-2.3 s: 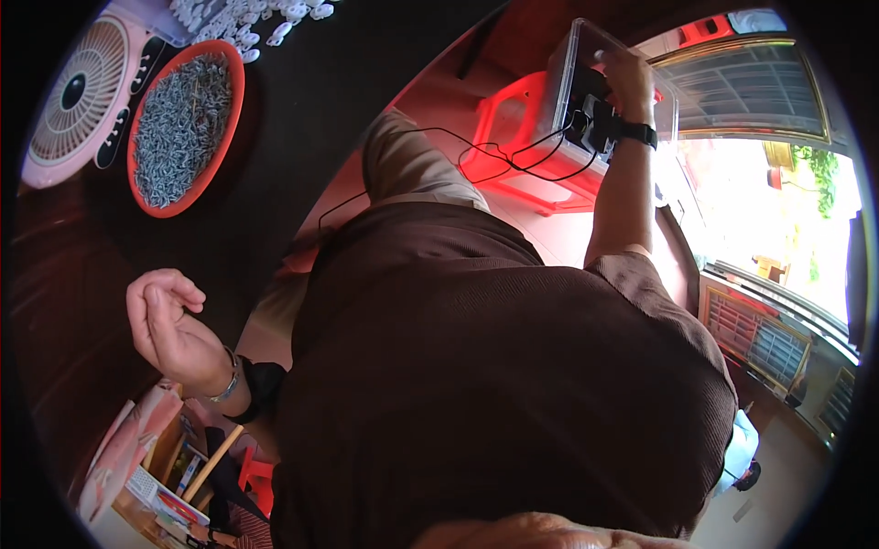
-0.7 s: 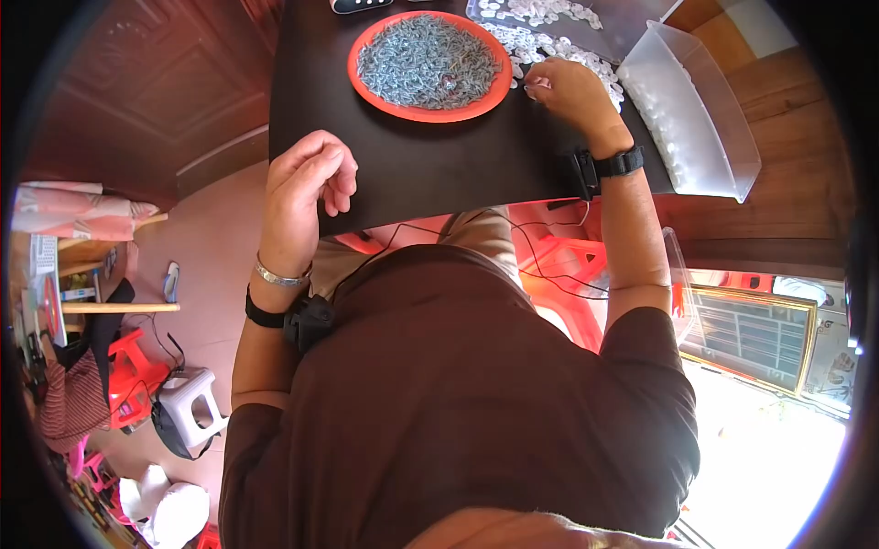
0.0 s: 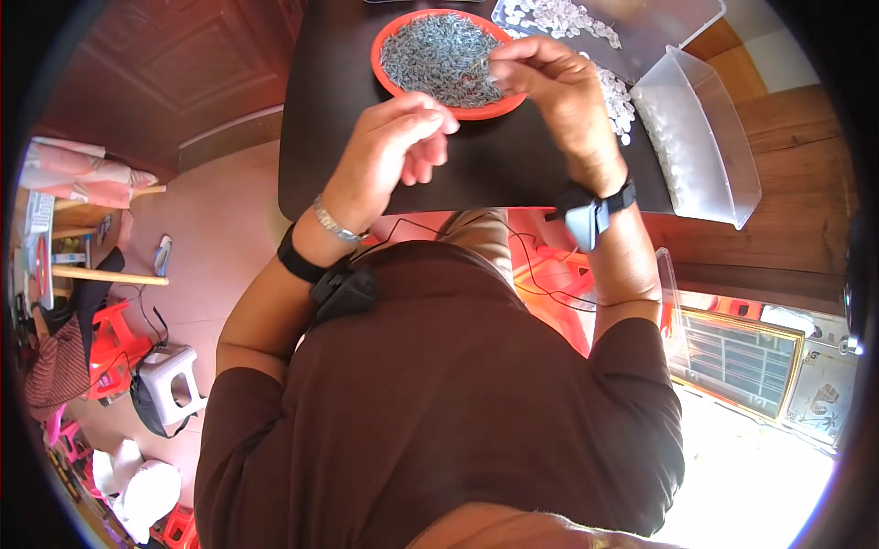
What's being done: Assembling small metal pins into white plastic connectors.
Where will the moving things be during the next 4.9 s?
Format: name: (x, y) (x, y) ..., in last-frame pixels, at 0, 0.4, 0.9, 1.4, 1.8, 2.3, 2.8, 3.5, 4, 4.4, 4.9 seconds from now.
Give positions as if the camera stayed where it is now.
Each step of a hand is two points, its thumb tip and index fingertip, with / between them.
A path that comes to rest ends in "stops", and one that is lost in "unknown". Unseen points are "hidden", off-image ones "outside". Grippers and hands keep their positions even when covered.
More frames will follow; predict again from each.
white plastic connector: hidden (433, 85) (365, 119) (306, 157) (301, 154) (286, 137) (345, 127) (383, 110) (422, 48) (447, 15) (450, 29)
left hand: (431, 110)/(449, 134) (440, 112)/(453, 130) (328, 108)/(344, 117) (246, 139)/(270, 119) (255, 139)/(290, 121) (274, 141)/(304, 143) (347, 127)/(362, 145) (382, 110)/(390, 134) outside (439, 12)/(444, 29) (444, 27)/(445, 46)
right hand: (500, 71)/(492, 61) (463, 110)/(462, 104) (465, 115)/(467, 109) (379, 156)/(372, 143) (314, 150)/(312, 139) (314, 133)/(306, 122) (372, 137)/(361, 119) (448, 78)/(453, 71) (451, 55)/(455, 48) (464, 43)/(471, 38) (461, 38)/(461, 37)

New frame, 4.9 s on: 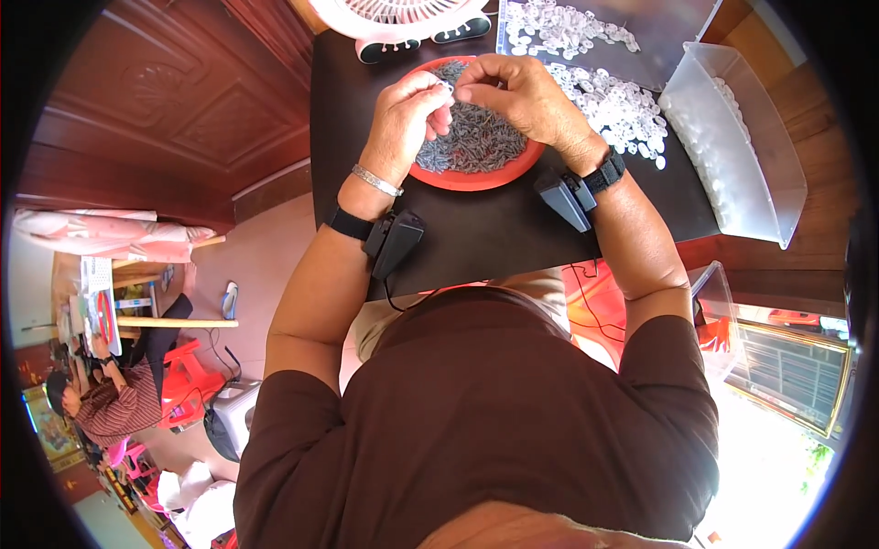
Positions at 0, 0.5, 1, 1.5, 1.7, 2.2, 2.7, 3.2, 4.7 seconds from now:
left hand: (443, 86)/(450, 104) (454, 97)/(455, 111) (458, 101)/(454, 117) (458, 99)/(456, 111) (452, 92)/(455, 107) (449, 88)/(452, 102) (450, 92)/(450, 109) (462, 93)/(480, 104) (455, 95)/(460, 109)
right hand: (462, 94)/(464, 91) (460, 82)/(459, 86) (466, 88)/(468, 89) (455, 90)/(463, 92) (515, 52)/(525, 54) (562, 92)/(567, 80) (545, 90)/(552, 82) (470, 75)/(467, 76) (476, 75)/(467, 70)

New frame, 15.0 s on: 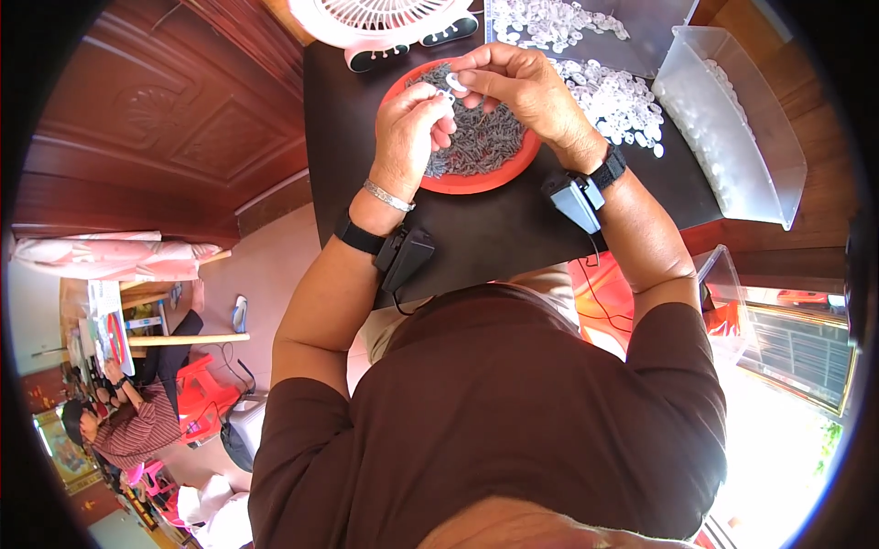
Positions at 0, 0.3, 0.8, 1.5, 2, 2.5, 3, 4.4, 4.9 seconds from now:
white plastic connector: (456, 82) (455, 80) (455, 77) (450, 91) (449, 94) (454, 100) (456, 105) (456, 111) (458, 114)
right hand: (467, 76)/(455, 72) (467, 76)/(455, 71) (468, 77)/(456, 70) (460, 93)/(443, 84) (456, 95)/(445, 86) (455, 92)/(448, 92) (458, 97)/(452, 95) stops

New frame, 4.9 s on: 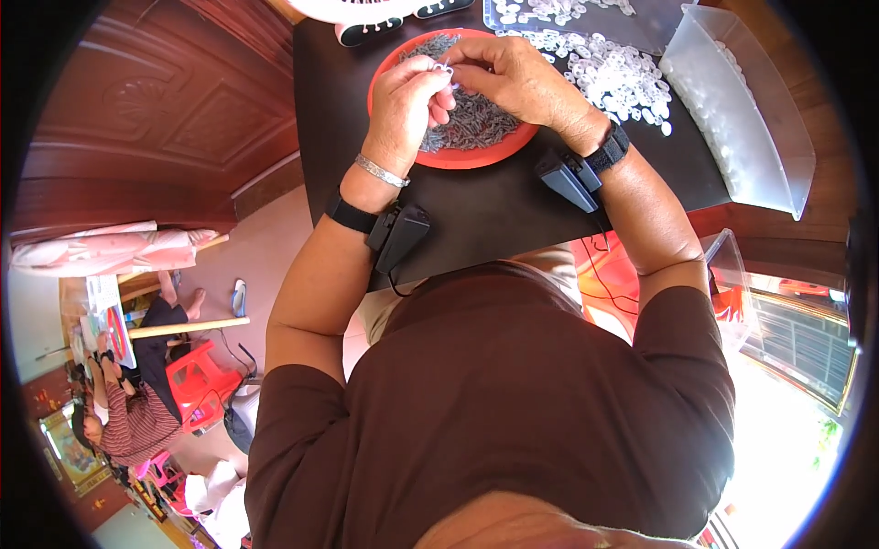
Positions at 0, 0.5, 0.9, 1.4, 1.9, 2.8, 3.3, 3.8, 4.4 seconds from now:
white plastic connector: (455, 86) (455, 87) (456, 88) (452, 64) (455, 61) (462, 53) (460, 58) (456, 66) (446, 63)
right hand: (457, 70)/(444, 61) (457, 71)/(446, 62) (456, 72)/(445, 64) (461, 61)/(441, 52) (462, 56)/(447, 50) (468, 47)/(452, 44) (465, 51)/(452, 47) (466, 59)/(450, 55) (463, 66)/(444, 51)

